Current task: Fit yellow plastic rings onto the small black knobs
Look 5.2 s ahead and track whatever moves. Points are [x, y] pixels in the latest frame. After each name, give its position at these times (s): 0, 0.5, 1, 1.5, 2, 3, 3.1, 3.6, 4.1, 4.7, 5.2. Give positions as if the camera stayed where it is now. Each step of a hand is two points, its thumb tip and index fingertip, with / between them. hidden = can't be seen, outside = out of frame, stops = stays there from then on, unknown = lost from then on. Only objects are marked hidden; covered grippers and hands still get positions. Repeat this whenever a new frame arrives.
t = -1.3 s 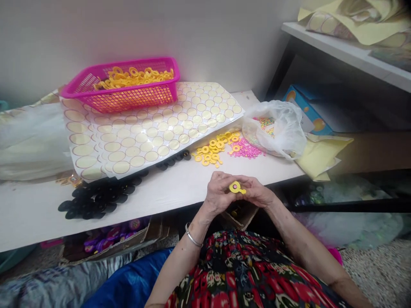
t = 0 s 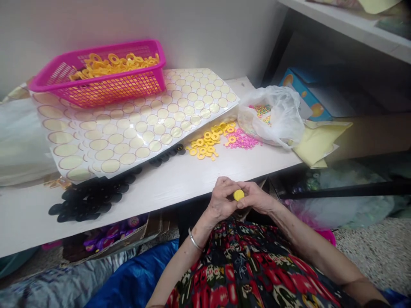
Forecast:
small black knob: [181, 150] [181, 150] [179, 146] [215, 162] stops
yellow plastic ring: [232, 139] [232, 139] [232, 139] [232, 139] [232, 139] [232, 139] [232, 139] [232, 139] [232, 143] [232, 148] [219, 175]
left hand: [246, 199]/[244, 195] [202, 175]/[203, 166] [185, 147]/[182, 154] [219, 165]/[215, 163] [221, 167]/[218, 164] [220, 170]/[219, 170] [220, 170]/[219, 170] [221, 169]/[219, 169] [221, 171]/[219, 167] [219, 172]/[211, 164] [218, 172]/[216, 172]
right hand: [238, 206]/[229, 192] [237, 206]/[231, 197] [247, 203]/[242, 204] [262, 143]/[260, 146] [260, 150]/[259, 151] [220, 164]/[219, 169] [221, 163]/[219, 169] [221, 161]/[218, 164] [233, 141]/[230, 144] [234, 149]/[231, 151] [222, 179]/[217, 171]

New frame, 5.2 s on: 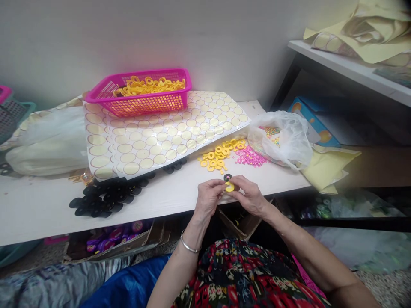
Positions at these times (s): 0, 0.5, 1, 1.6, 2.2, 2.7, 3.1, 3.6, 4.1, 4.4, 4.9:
small black knob: [227, 177] [230, 177] [230, 178] [229, 181] [227, 182] [235, 192] [238, 196] [239, 202] hidden hidden hidden
yellow plastic ring: [229, 187] [230, 177] [231, 176] [229, 180] [228, 179] [234, 191] [238, 195] [238, 201] [242, 206] [240, 207] hidden
left hand: [228, 184]/[226, 184] [227, 176]/[226, 176] [228, 175]/[230, 175] [228, 173]/[229, 175] [236, 186]/[226, 177] [239, 197]/[237, 189] [244, 204]/[242, 194] [244, 214]/[246, 195] [249, 219]/[249, 205] [246, 219]/[248, 206] [184, 174]/[182, 171]
right hand: [231, 192]/[227, 184] [229, 180]/[226, 174] [229, 178]/[227, 175] [230, 174]/[226, 175] [229, 176]/[230, 178] [235, 199]/[235, 189] [233, 205]/[233, 192] [239, 187]/[232, 190] [244, 214]/[237, 202] [242, 216]/[234, 200] [244, 218]/[238, 220]

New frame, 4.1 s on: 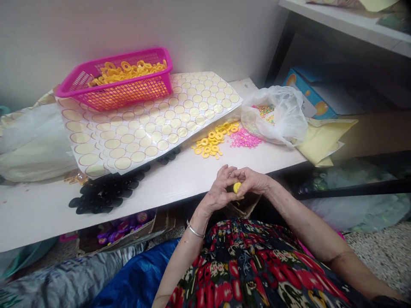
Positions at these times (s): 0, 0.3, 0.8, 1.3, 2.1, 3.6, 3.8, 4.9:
small black knob: hidden hidden hidden hidden [190, 167] [219, 166] stops
left hand: [244, 199]/[244, 186] [242, 199]/[243, 186] [178, 163]/[176, 160] [162, 164]/[157, 162] [196, 167]/[189, 163] [223, 170]/[223, 165] stops
right hand: [239, 195]/[232, 184] [237, 197]/[228, 183] [242, 198]/[237, 201] [247, 163]/[243, 163] [245, 150]/[242, 153] [223, 165]/[220, 169] [222, 159]/[220, 162] [223, 167]/[220, 164]

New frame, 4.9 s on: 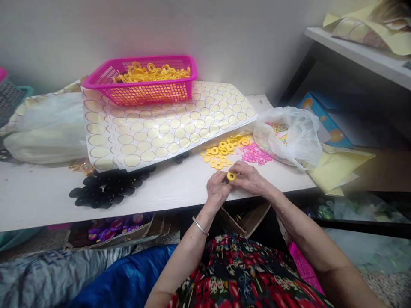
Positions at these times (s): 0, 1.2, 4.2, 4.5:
yellow plastic ring: [231, 176] [234, 181] [269, 237] [255, 234]
left hand: [234, 181]/[231, 179] [230, 173]/[231, 174] [269, 255]/[281, 255] [252, 242]/[257, 238]
right hand: [232, 180]/[230, 176] [231, 171]/[229, 176] [263, 253]/[255, 237] [251, 250]/[241, 230]

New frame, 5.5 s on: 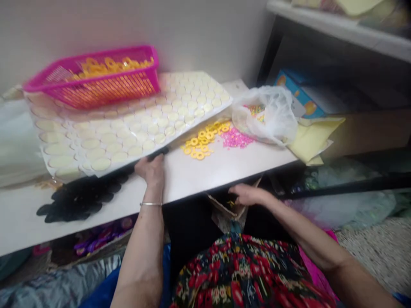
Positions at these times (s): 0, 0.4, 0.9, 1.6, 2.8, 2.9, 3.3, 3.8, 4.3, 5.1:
small black knob: hidden [160, 157] [214, 171] [223, 166] [224, 166] [224, 167] [224, 166] [225, 167] [225, 166] [222, 167]
yellow plastic ring: hidden hidden hidden hidden hidden hidden hidden [233, 158] [236, 164] [223, 166]
left hand: [161, 156]/[158, 157] [168, 160]/[163, 158] [219, 176]/[216, 170] [228, 170]/[225, 164] [228, 170]/[226, 168] [228, 170]/[227, 167] [229, 169]/[226, 165] [228, 171]/[226, 168] [230, 171]/[227, 168] [219, 166]/[222, 163]
right hand: [239, 205]/[231, 201] [247, 157]/[247, 155] [245, 154]/[242, 158] [242, 159]/[240, 160] [212, 151]/[212, 153] [207, 149]/[208, 150] [207, 150]/[207, 150] [228, 155]/[229, 153] [235, 167]/[235, 164] [225, 169]/[224, 170]

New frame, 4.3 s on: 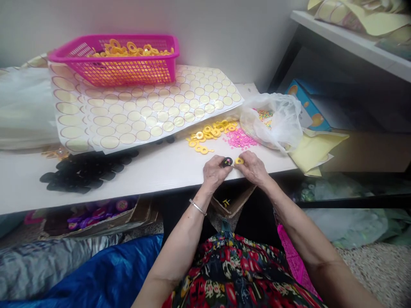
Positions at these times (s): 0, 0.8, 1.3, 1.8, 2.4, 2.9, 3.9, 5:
yellow plastic ring: [239, 161] [226, 160] [227, 162] [229, 163] [228, 161] [227, 161] [229, 160] [268, 225]
left hand: [232, 166]/[229, 163] [222, 160]/[225, 158] [226, 154]/[229, 161] [227, 154]/[229, 160] [227, 152]/[225, 162] [227, 152]/[224, 161] [231, 171]/[232, 163] [275, 232]/[274, 220]
right hand: [237, 164]/[238, 161] [227, 164]/[226, 165] [228, 153]/[225, 158] [227, 155]/[227, 159] [227, 153]/[227, 159] [227, 153]/[227, 159] [225, 162]/[227, 163] [266, 244]/[253, 207]

